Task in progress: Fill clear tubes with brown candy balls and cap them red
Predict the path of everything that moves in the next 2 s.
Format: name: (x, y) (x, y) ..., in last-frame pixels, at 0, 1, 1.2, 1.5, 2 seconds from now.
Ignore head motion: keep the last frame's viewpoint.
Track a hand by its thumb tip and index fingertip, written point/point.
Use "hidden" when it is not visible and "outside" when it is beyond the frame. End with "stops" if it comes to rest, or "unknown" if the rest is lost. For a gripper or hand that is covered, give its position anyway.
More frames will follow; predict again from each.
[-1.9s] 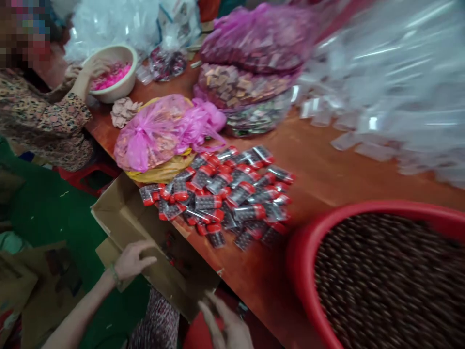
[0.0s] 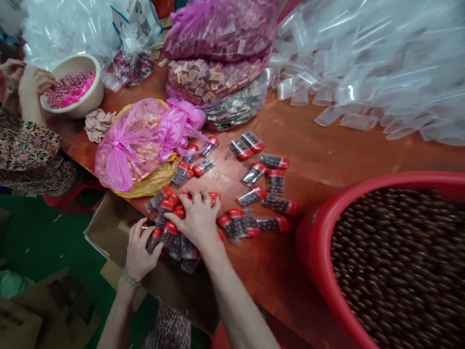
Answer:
pile of red-capped candy tubes: (185, 221) (173, 227) (159, 224) (170, 223) (168, 236)
left hand: (160, 241)/(155, 228) (189, 201)/(193, 188) (172, 218)/(179, 205) (157, 206)/(158, 196) (156, 222)/(153, 212)
right hand: (166, 214)/(179, 196) (185, 222)/(198, 210) (171, 241)/(176, 228) (210, 157)/(208, 151) (174, 180)/(184, 169)

